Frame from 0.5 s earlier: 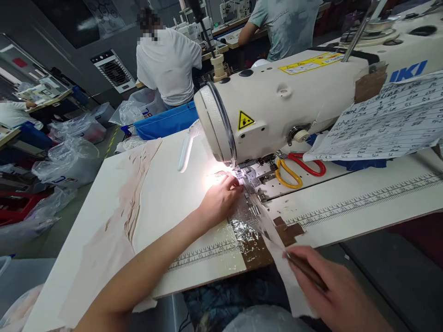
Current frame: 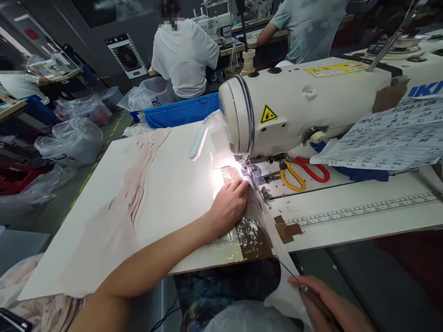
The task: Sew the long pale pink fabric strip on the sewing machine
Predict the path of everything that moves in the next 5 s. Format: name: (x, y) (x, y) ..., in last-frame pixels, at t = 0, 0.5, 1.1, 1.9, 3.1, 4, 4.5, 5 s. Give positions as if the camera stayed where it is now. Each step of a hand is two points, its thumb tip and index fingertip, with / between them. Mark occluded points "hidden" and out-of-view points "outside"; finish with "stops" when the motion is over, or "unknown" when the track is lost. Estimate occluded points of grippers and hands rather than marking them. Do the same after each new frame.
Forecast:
long pale pink fabric strip: (273, 235) (271, 231) (267, 238) (260, 227) (244, 228) (249, 207) (248, 204) (247, 203)
wooden-handled awl: hidden hidden (292, 240) (279, 220) (258, 219) (262, 194) stops
left hand: (246, 195)/(251, 189) (243, 192)/(252, 185) (243, 187)/(251, 185) (242, 188)/(249, 186) (243, 187)/(242, 186) (243, 177)/(245, 180) (245, 178)/(245, 180) (240, 177)/(243, 179)

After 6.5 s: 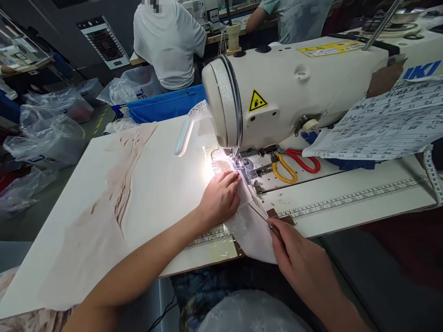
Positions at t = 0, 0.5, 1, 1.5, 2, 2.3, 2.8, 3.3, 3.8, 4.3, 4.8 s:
long pale pink fabric strip: (249, 221) (252, 219) (250, 221) (246, 216) (243, 214) (247, 211) (250, 203) (250, 197) (248, 193) (219, 168) (220, 166)
wooden-handled awl: (271, 225) (268, 217) (261, 215) (254, 210) (255, 219) (261, 224) (282, 223) (283, 223) (285, 223) (259, 220) (245, 211)
left hand: (237, 191)/(243, 179) (240, 196)/(243, 180) (240, 199)/(246, 182) (237, 195)/(240, 182) (234, 193)/(241, 182) (241, 198)/(244, 185) (242, 200)/(244, 188) (243, 201)/(244, 189) (243, 203)/(243, 189) (239, 195)/(237, 188) (234, 191)/(235, 191)
right hand: (277, 232)/(267, 223) (273, 223)/(265, 215) (266, 219)/(257, 212) (259, 212)/(252, 207) (260, 223)/(250, 217) (264, 225)/(255, 219) (278, 225)/(272, 221) (279, 226)/(273, 219) (277, 227)/(275, 211) (252, 217)/(244, 208) (239, 205)/(235, 197)

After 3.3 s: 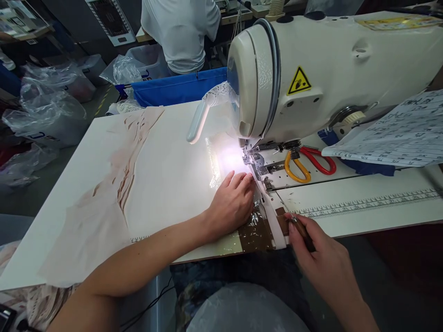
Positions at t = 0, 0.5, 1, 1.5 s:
long pale pink fabric strip: (262, 194) (259, 189) (231, 160) (230, 158)
wooden-handled awl: (296, 223) (298, 224) (273, 219) (256, 207)
left hand: (253, 197)/(255, 184) (253, 198)/(254, 184) (249, 190)/(246, 183) (244, 185)/(244, 185)
right hand: (292, 226)/(284, 219) (289, 227)/(287, 210) (266, 214)/(257, 205) (251, 201)/(246, 192)

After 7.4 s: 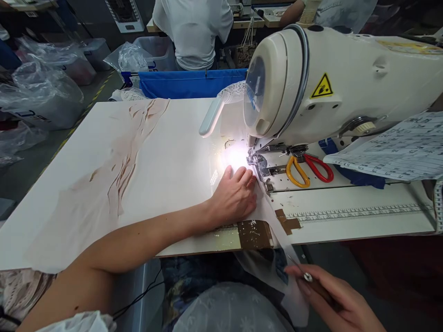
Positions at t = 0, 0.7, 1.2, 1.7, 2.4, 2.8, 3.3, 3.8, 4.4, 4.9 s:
long pale pink fabric strip: (273, 226) (273, 220) (266, 228) (262, 220) (275, 226) (277, 230) (284, 238) (278, 230) (267, 252) (271, 204)
wooden-handled awl: hidden (295, 245) (283, 236) (283, 222) (301, 262) (310, 268) (319, 275) (318, 281) (317, 294) (290, 203)
left hand: (257, 195)/(253, 182) (257, 193)/(253, 182) (249, 183)/(249, 178) (250, 178)/(249, 171) (254, 189)/(254, 180) (256, 189)/(250, 185) (254, 181)/(253, 174) (257, 182)/(257, 174) (251, 170)/(251, 168) (260, 165)/(253, 170)

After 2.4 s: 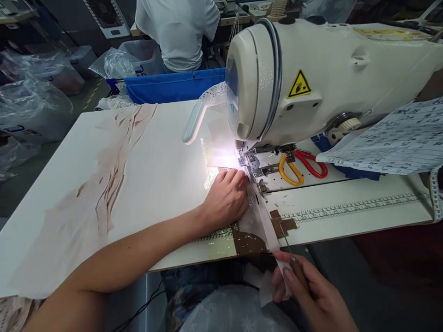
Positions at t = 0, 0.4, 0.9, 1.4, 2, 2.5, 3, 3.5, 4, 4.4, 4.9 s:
long pale pink fabric strip: (269, 231) (271, 234) (279, 242) (273, 233) (260, 261) (264, 208) (255, 199) (255, 199) (255, 198) (254, 205) (274, 237)
wooden-handled awl: (296, 267) (307, 272) (317, 277) (315, 287) (308, 311) (282, 206) (263, 189) (263, 186) (262, 186) (262, 190) (302, 287)
left hand: (246, 193)/(246, 183) (247, 192)/(242, 188) (245, 185)/(244, 176) (248, 185)/(248, 177) (242, 173)/(242, 171) (249, 168)/(243, 173) (249, 167)/(243, 172) (246, 167)/(242, 172) (246, 165)/(241, 171) (250, 170)/(245, 174) (248, 181)/(249, 178)

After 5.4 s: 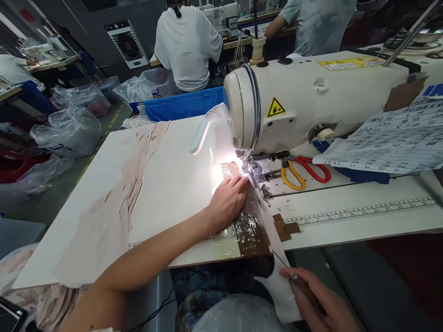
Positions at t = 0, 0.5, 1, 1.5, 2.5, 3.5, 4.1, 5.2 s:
long pale pink fabric strip: (273, 238) (269, 250) (263, 235) (258, 230) (250, 220) (250, 209) (248, 203) (248, 202)
wooden-handled awl: (300, 284) (290, 264) (288, 233) (280, 221) (267, 205) (267, 201) (263, 194) (263, 190)
left hand: (245, 193)/(252, 185) (237, 190)/(252, 183) (237, 184)/(248, 181) (239, 184)/(248, 182) (242, 184)/(244, 181) (244, 173)/(244, 179) (245, 172)/(245, 178) (240, 173)/(243, 176)
right hand: (293, 284)/(279, 271) (279, 264)/(266, 256) (277, 231)/(269, 226) (272, 219)/(265, 216) (263, 205)/(255, 200) (268, 203)/(262, 195) (266, 196)/(258, 192) (267, 193)/(259, 191)

